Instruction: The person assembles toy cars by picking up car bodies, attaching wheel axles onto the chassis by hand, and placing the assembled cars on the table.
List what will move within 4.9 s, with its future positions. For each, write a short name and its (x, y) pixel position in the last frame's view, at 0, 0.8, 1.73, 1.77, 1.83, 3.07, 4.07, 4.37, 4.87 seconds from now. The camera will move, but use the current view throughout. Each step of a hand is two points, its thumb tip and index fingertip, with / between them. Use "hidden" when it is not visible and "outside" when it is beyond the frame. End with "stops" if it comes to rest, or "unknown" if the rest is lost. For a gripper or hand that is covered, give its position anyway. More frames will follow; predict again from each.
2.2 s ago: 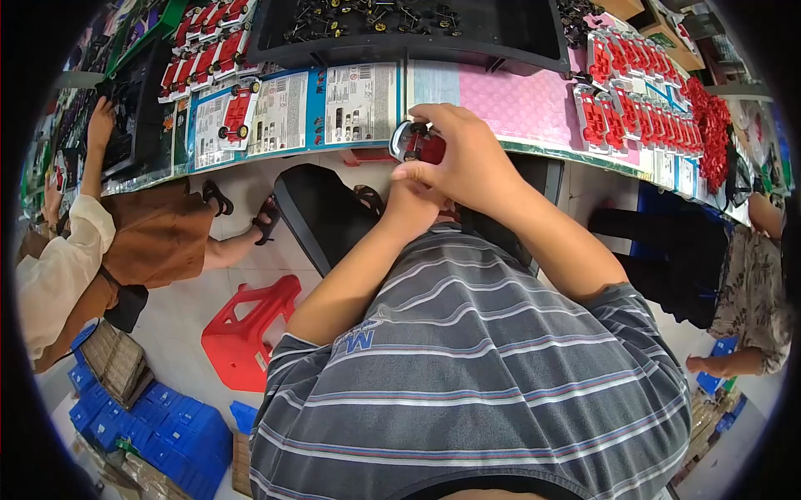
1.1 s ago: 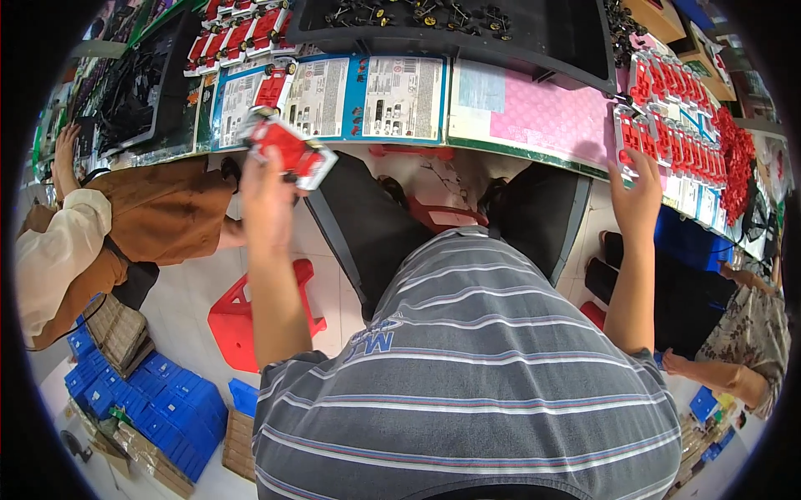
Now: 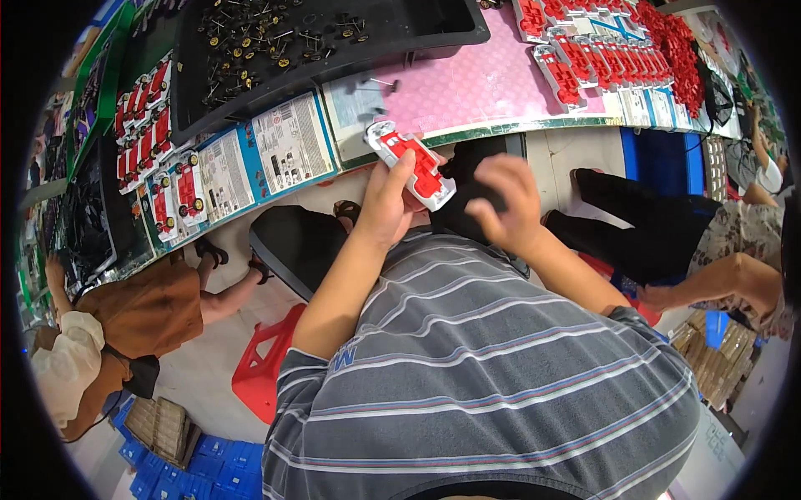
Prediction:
red and white toy car: (412, 166) (308, 214) (359, 172) (362, 174) (365, 175) (354, 188) (366, 181) (364, 178) (329, 125)
axle with black wheels: (380, 85) (323, 135) (416, 167) (410, 175) (405, 177) (385, 188) (397, 182) (397, 178) (357, 126)
axle with black wheels: hidden hidden (491, 68) (491, 68) (491, 68) (502, 54) (414, 10) (426, 17) (395, 101)
left hand: (409, 154)/(422, 138) (301, 207)/(316, 178) (354, 175)/(361, 140) (358, 175)/(362, 140) (363, 177)/(363, 142) (346, 188)/(352, 155) (361, 180)/(366, 149) (365, 174)/(365, 146) (339, 128)/(334, 136)
right hand: (467, 202)/(479, 174) (338, 157)/(317, 143) (419, 187)/(433, 132) (409, 200)/(421, 143) (398, 211)/(410, 153) (505, 60)/(503, 44) (424, 8)/outside (422, 29)/(433, 11) (407, 120)/(403, 63)

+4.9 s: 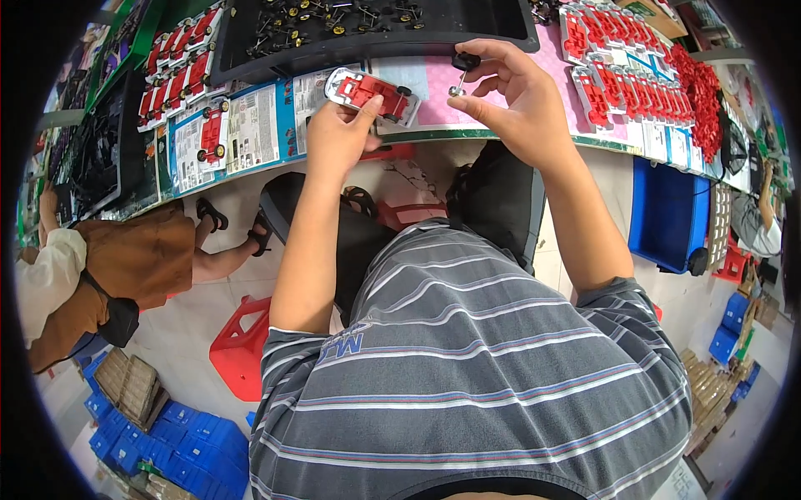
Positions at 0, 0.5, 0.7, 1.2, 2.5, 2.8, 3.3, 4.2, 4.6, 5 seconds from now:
red and white toy car: (372, 96) (365, 98) (365, 98) (365, 98) (365, 98) (365, 98) (365, 98) (366, 98) (383, 103) (402, 118)
axle with black wheels: (398, 104) (392, 106) (387, 108) (387, 108) (387, 108) (387, 108) (387, 108) (384, 106) (398, 114) (419, 128)
axle with black wheels: (462, 75) (423, 124) (425, 128) (417, 141) (414, 139) (417, 140) (425, 141) (418, 111) (420, 115) (444, 124)
left hand: (380, 102)/(372, 111) (415, 129)/(411, 96) (415, 143)/(418, 119) (424, 172)/(424, 150) (425, 163)/(416, 153) (428, 168)/(420, 151) (429, 166)/(420, 153) (346, 116)/(355, 120) (363, 105)/(361, 108) (380, 118)/(391, 125)
right hand: (456, 103)/(463, 50) (428, 159)/(426, 95) (428, 163)/(425, 103) (435, 167)/(427, 128) (435, 164)/(438, 148) (437, 165)/(440, 150) (436, 166)/(441, 150) (402, 129)/(422, 92) (406, 130)/(417, 102) (432, 144)/(438, 115)

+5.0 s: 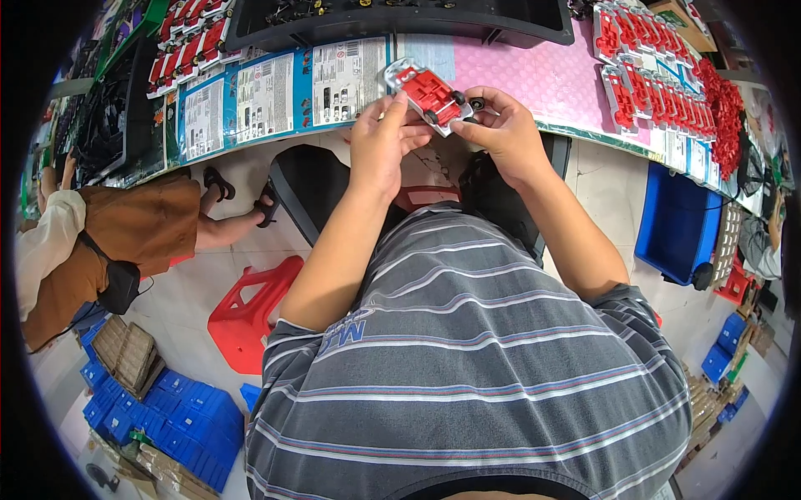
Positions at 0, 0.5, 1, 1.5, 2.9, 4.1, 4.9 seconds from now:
red and white toy car: (428, 96) (421, 106) (436, 122) (403, 114) (164, 124) (156, 134) (156, 134)
red and white toy car: (618, 99) (618, 99) (618, 99) (618, 99) (618, 102) (455, 147) (508, 108)
axle with black wheels: (444, 107) (436, 124) (429, 130) (421, 137) hidden hidden hidden
axle with black wheels: (473, 106) (468, 114) (430, 93) (379, 84) hidden hidden hidden
axle with black wheels: hidden hidden hidden hidden hidden (554, 13) (532, 122)
left hand: (404, 94)/(414, 103) (403, 103)/(410, 86) (443, 139)/(424, 114) (393, 119)/(387, 100) (150, 128)/(148, 133) (442, 129)/(452, 130) (506, 114)/(510, 99)
right hand: (456, 126)/(464, 97) (461, 140)/(466, 101) (417, 110)/(445, 75) (462, 83)/(476, 63) (619, 131)/(623, 124) (549, 23)/(550, 14) (533, 145)/(542, 133)

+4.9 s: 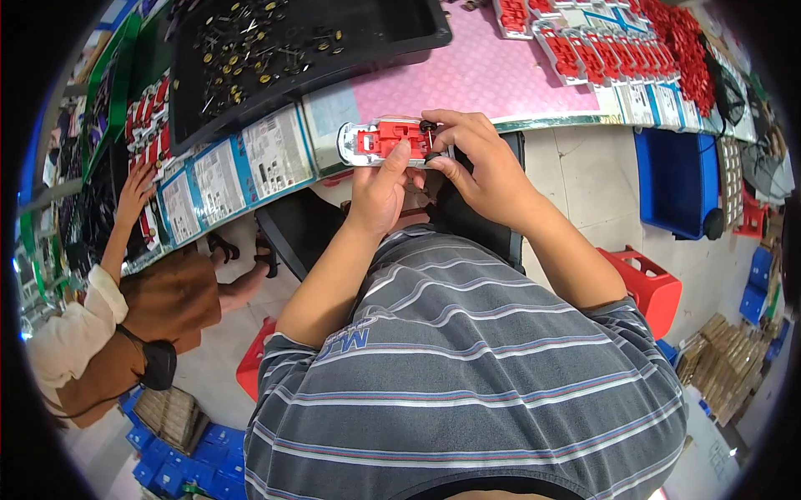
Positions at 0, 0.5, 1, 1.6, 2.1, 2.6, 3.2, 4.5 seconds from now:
red and white toy car: (390, 142) (293, 190) (265, 215) (301, 209) (295, 216) (287, 201) (300, 196) (179, 218)
axle with black wheels: (431, 141) (324, 176) (287, 202) (332, 192) (324, 200) (317, 185) (331, 177) (201, 216)
axle with black wheels: hidden hidden hidden hidden hidden outside (295, 184) (166, 211)
left hand: (401, 144)/(408, 125) (318, 176)/(331, 152) (296, 199)/(305, 175) (312, 191)/(324, 167) (311, 197)/(322, 173) (305, 187)/(316, 163) (336, 195)/(349, 172) (173, 217)/(182, 210)
right hand: (439, 163)/(443, 149) (350, 35)/(343, 16) (348, 20)/(337, 14) outside outside outside (315, 204)/(307, 174) (561, 81)/(574, 69)

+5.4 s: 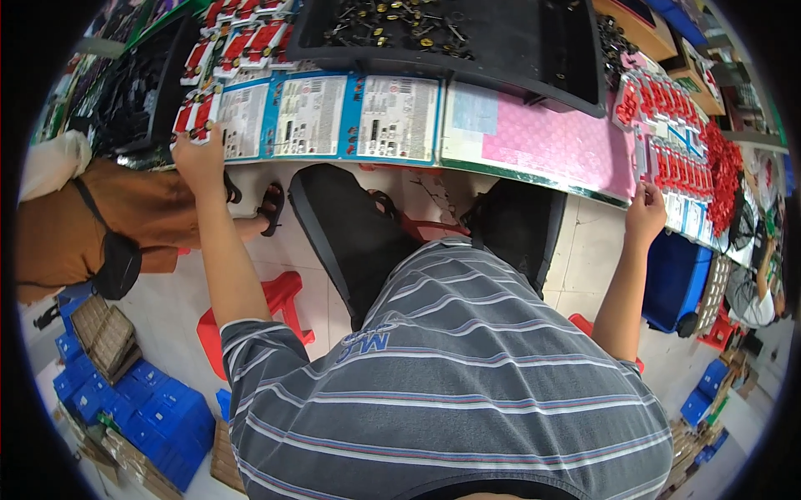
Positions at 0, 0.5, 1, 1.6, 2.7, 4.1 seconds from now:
red and white toy car: (642, 160) (453, 177) (454, 185) (459, 177) (460, 173) (363, 154)
axle with black wheels: (234, 134) (214, 129) (214, 129) (214, 129) (214, 129) hidden
axle with black wheels: hidden hidden hidden (621, 114) (487, 187) (385, 168)
axle with black wheels: hidden hidden hidden hidden (562, 53) (334, 134)
left hand: (219, 124)/(185, 130) (457, 188)/(461, 157) (452, 188)/(460, 163) (456, 177)/(468, 163) (461, 177)/(470, 165) (347, 154)/(354, 129)
right hand: (641, 185)/(641, 186) (586, 159)/(589, 154) (608, 89)/(609, 89) (633, 122)/(628, 123) (570, 67)/(569, 54) (583, 140)/(593, 132)

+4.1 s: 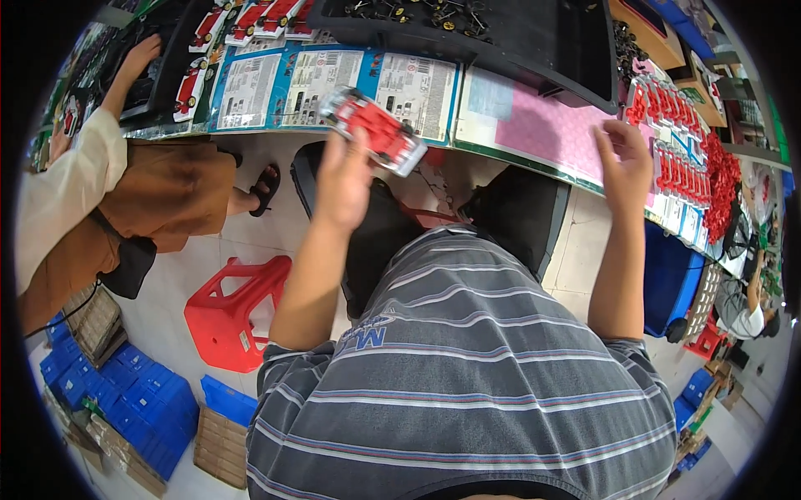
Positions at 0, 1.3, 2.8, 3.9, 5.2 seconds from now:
red and white toy car: (373, 130) (221, 86) (221, 86) (215, 85) (251, 67)
red and white toy car: (636, 104) (650, 134) (469, 153) (486, 137) (467, 142)
axle with black wheels: (396, 145) (219, 100) (219, 100) hidden hidden
axle with black wheels: hidden hidden (495, 164) (516, 148) (483, 154)
left hand: (356, 129)/(364, 105) (424, 156)/(424, 145) (480, 158)/(485, 150) (230, 97)/(204, 110) (459, 144)/(464, 123)
right hand: (593, 132)/(603, 126) (647, 158)/(650, 156) (484, 192)/(509, 153) (502, 164)/(524, 138) (634, 113)/(640, 113)

